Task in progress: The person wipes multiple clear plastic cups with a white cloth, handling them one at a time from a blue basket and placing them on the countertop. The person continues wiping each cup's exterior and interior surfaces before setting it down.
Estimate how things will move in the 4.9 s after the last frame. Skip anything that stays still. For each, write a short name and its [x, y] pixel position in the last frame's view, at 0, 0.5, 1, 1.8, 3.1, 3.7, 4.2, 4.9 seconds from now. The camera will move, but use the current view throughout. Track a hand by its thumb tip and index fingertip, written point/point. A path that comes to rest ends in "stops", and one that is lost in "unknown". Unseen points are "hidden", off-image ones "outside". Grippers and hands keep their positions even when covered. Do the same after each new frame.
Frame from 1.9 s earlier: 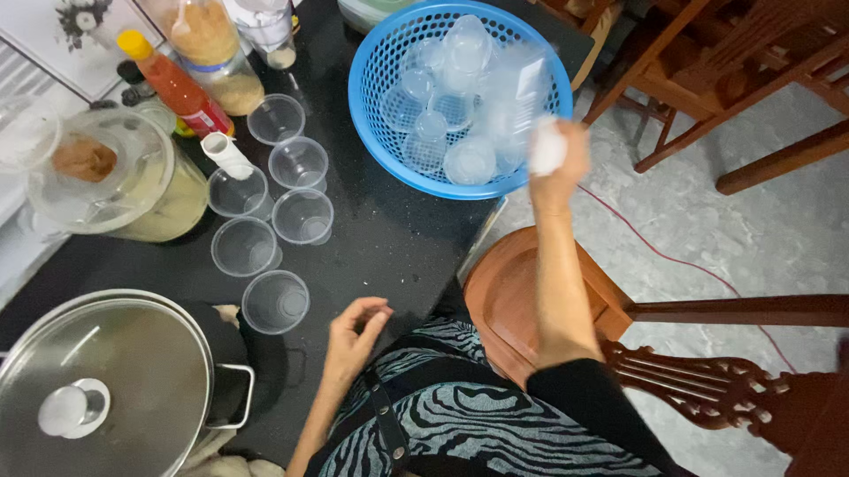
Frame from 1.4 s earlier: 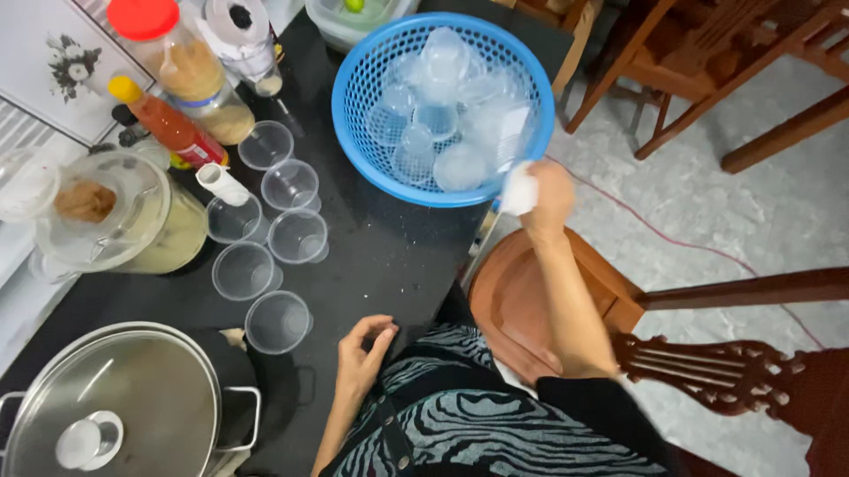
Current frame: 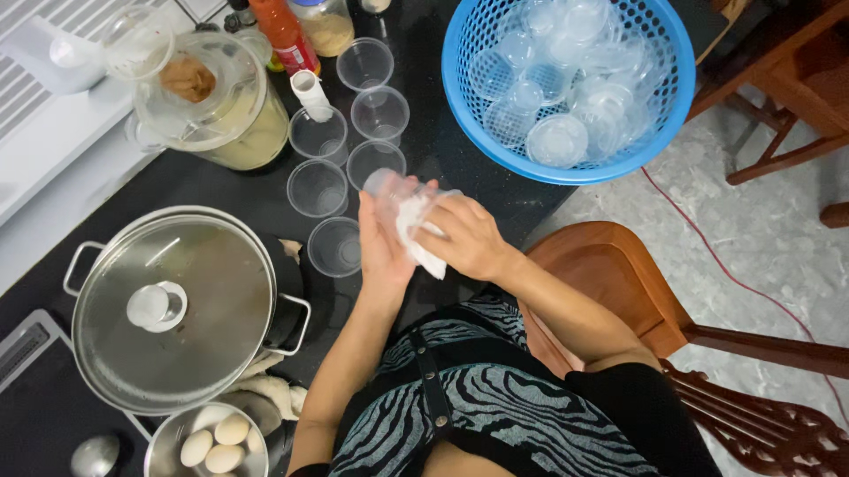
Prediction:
white cloth: [419, 233] [418, 226] [399, 238] [386, 237] [470, 226] [454, 220] [443, 202] [464, 197]
clear plastic cup: [405, 209] [406, 205] [415, 225] [400, 225] [350, 208] [397, 228] [405, 212] [417, 189]
left hand: [359, 194]/[395, 174] [369, 196]/[383, 171] [408, 212]/[380, 178] [374, 214]/[363, 187] [302, 200]/[320, 157] [353, 214]/[373, 174] [358, 200]/[369, 161] [402, 224]/[416, 218]
right hand: [427, 248]/[408, 232] [425, 248]/[408, 219] [406, 243]/[388, 212] [403, 253]/[382, 228] [486, 227]/[475, 199] [429, 219]/[435, 205] [430, 207]/[429, 193] [450, 193]/[458, 176]

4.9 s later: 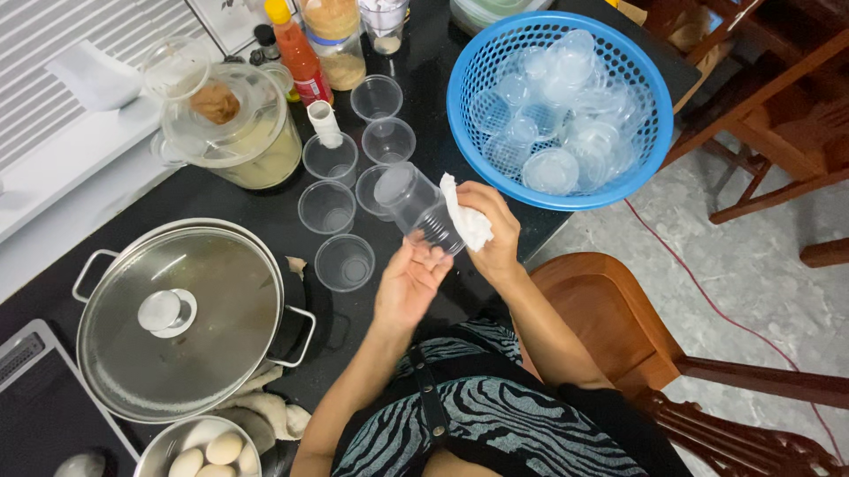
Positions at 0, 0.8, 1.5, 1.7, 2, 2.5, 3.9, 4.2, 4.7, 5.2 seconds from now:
white cloth: [466, 217] [489, 178] [436, 230] [476, 211] [524, 214] [521, 218] [579, 195] [597, 139] [486, 156] [667, 117]
clear plastic cup: [422, 209] [437, 224] [405, 221] [390, 196] [397, 236] [392, 250] [390, 260] stops
clear plastic cup: [508, 147] [508, 147] [508, 147] [508, 147] [508, 147] [508, 147] [508, 147] [508, 147] [508, 147] [621, 88]
left hand: [405, 243]/[420, 238] [401, 241]/[410, 242] [395, 235]/[393, 230] [375, 237]/[376, 229] [402, 273]/[403, 255] [397, 284]/[400, 265] [419, 305]/[411, 278] [421, 299]/[418, 282] stops
right hand: [453, 214]/[461, 197] [471, 194]/[470, 186] [454, 242]/[432, 219] [494, 222]/[479, 197] [536, 221]/[525, 199] [532, 224]/[520, 201] [580, 197]/[586, 178] [588, 143]/[592, 124] [498, 152]/[485, 137] [657, 119]/[658, 89]

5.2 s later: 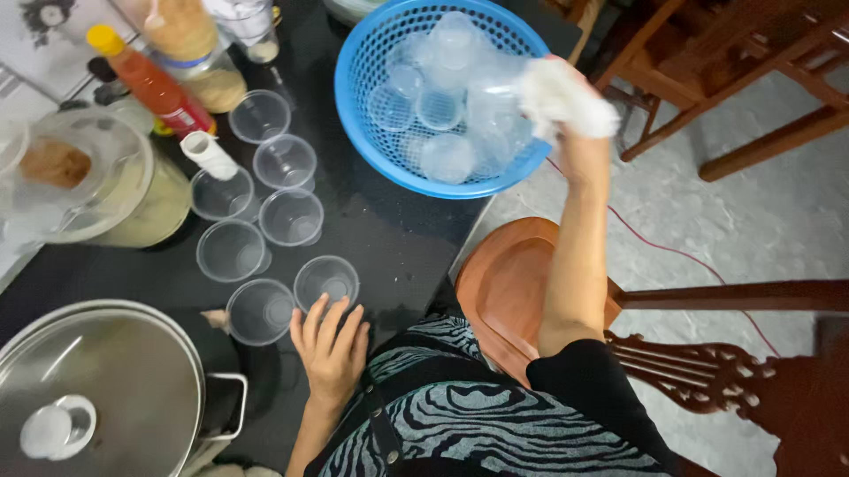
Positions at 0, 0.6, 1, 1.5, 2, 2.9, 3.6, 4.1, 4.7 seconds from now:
white cloth: [565, 99] [581, 133] [425, 235] [430, 243] [370, 321] [289, 294] [305, 307] [272, 286] [301, 300]
clear plastic cup: [504, 90] [521, 102] [330, 257] [311, 287] [326, 294] [292, 287] [280, 309] [295, 294] [261, 311]
left hand: [364, 326]/[359, 309] [366, 319]/[359, 301] [394, 295]/[314, 221] [363, 288]/[292, 260] [363, 298]/[330, 263] [241, 290]/[270, 246] [250, 332]/[256, 255] [254, 309]/[282, 258] [279, 332]/[257, 249]
right hand: [555, 103]/[552, 72] [565, 128]/[565, 107] [411, 250]/[389, 216] [423, 240]/[431, 223] [367, 340]/[338, 302] [331, 313]/[294, 296] [312, 323]/[279, 298] [301, 311]/[265, 295] [321, 299]/[296, 275]

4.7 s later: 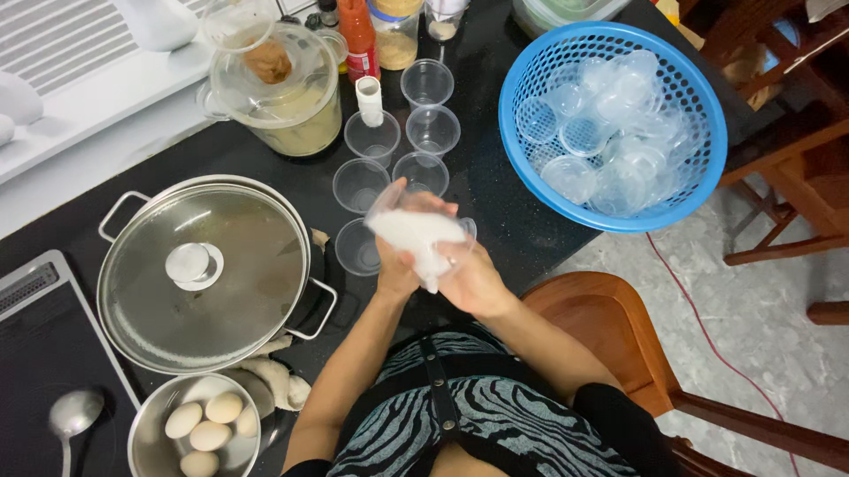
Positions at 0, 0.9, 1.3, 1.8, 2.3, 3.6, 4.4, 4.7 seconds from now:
white cloth: [418, 240] [404, 232] [417, 227] [418, 241] [417, 270] [426, 272] [476, 261] [482, 237]
clear plastic cup: [419, 228] [419, 220] [426, 230] [429, 242] [412, 226] [405, 209] stops
left hand: [410, 256]/[405, 180] [381, 214]/[376, 200] [403, 220]/[387, 189] [394, 217]/[393, 185] [364, 199]/[373, 174] [410, 222]/[404, 185] [432, 243]/[430, 199] [389, 239]/[426, 192]
right hand: [437, 246]/[420, 217] [409, 244]/[394, 215] [430, 233]/[410, 208] [418, 250]/[402, 221] [437, 270]/[413, 246] [428, 265]/[415, 237] [454, 242]/[461, 232] [459, 235]/[462, 220]

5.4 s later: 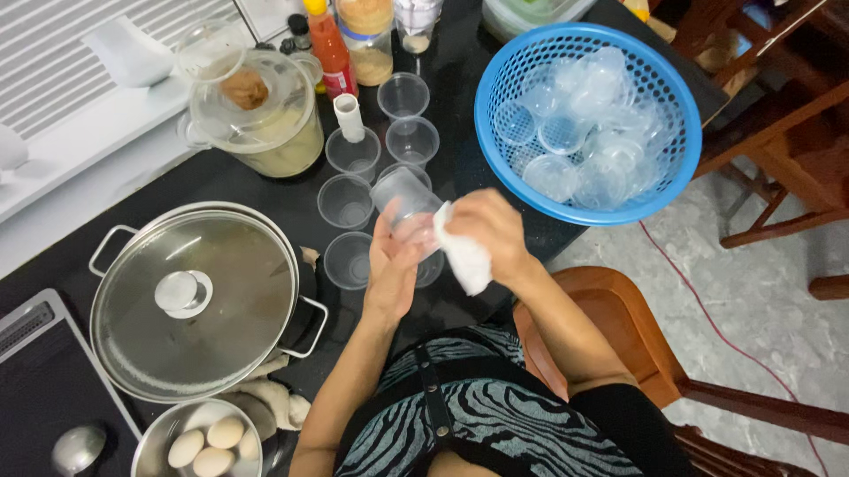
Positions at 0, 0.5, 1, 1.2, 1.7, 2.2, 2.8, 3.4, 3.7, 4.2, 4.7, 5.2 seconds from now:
white cloth: [464, 257] [475, 229] [451, 250] [452, 245] [478, 175] [469, 200] [527, 199] [617, 206] [633, 193] [531, 106] [540, 99] [606, 161]
clear plastic cup: [410, 207] [408, 202] [406, 199] [413, 199] [410, 230] [387, 204] [389, 230] [467, 197] [459, 196] [465, 192] stops
clear plastic cup: [516, 122] [516, 122] [516, 122] [516, 122] [516, 122] [516, 122] [516, 122] [516, 122] [516, 122] [516, 122] [516, 122] [582, 130]
left hand: [417, 246]/[402, 197] [387, 245]/[407, 195] [393, 230]/[406, 209] [396, 235]/[405, 210] [373, 252]/[401, 243] [357, 235]/[378, 220] [382, 252]/[380, 237] [468, 229]/[465, 228] [459, 228]/[457, 225] [461, 231]/[474, 205] [469, 245]/[471, 220] [465, 255]/[464, 235]
right hand: [443, 235]/[449, 223] [450, 228]/[453, 213] [439, 241]/[444, 224] [432, 253]/[439, 229] [471, 188]/[452, 165] [461, 211]/[456, 185] [528, 201]/[523, 185] [622, 205]/[621, 193] [632, 194]/[638, 180] [542, 137]/[540, 74] [561, 107]/[550, 68] [587, 156]/[625, 112]

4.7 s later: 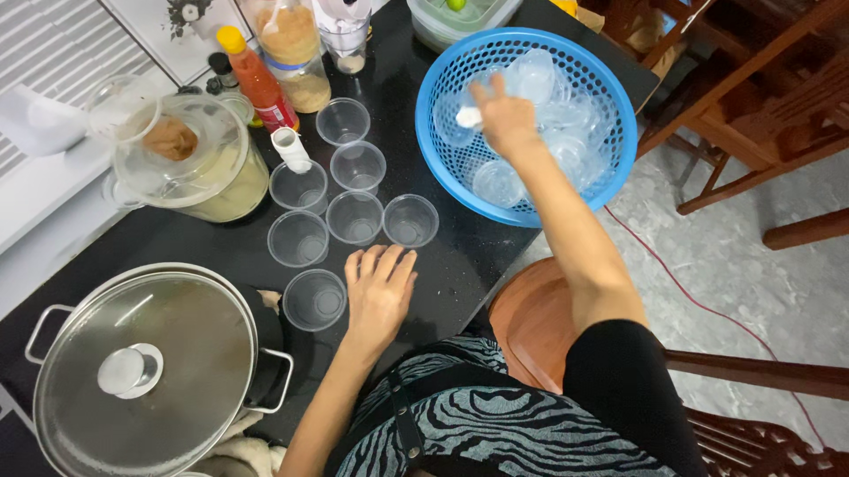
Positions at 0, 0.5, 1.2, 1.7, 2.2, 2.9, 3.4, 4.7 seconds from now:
white cloth: [468, 117] [538, 170] [550, 201] [448, 267] [379, 285] [379, 260] [337, 298] [354, 280]
clear plastic cup: [456, 119] [512, 142] [531, 147] [367, 255] [392, 262] [388, 233] [362, 286] [365, 278]
left hand: [414, 277]/[411, 253] [410, 290]/[405, 269] [411, 290]/[406, 268] [397, 293]/[352, 226] [403, 287]/[363, 247] [327, 284]/[328, 254] [310, 285]/[321, 256] [298, 300]/[324, 243]
right hand: [490, 122]/[472, 86] [520, 168]/[546, 122] [525, 200]/[557, 160] [446, 269]/[442, 232] [399, 326]/[371, 276] [400, 282]/[378, 258] [370, 343]/[328, 297] [374, 292]/[358, 265]

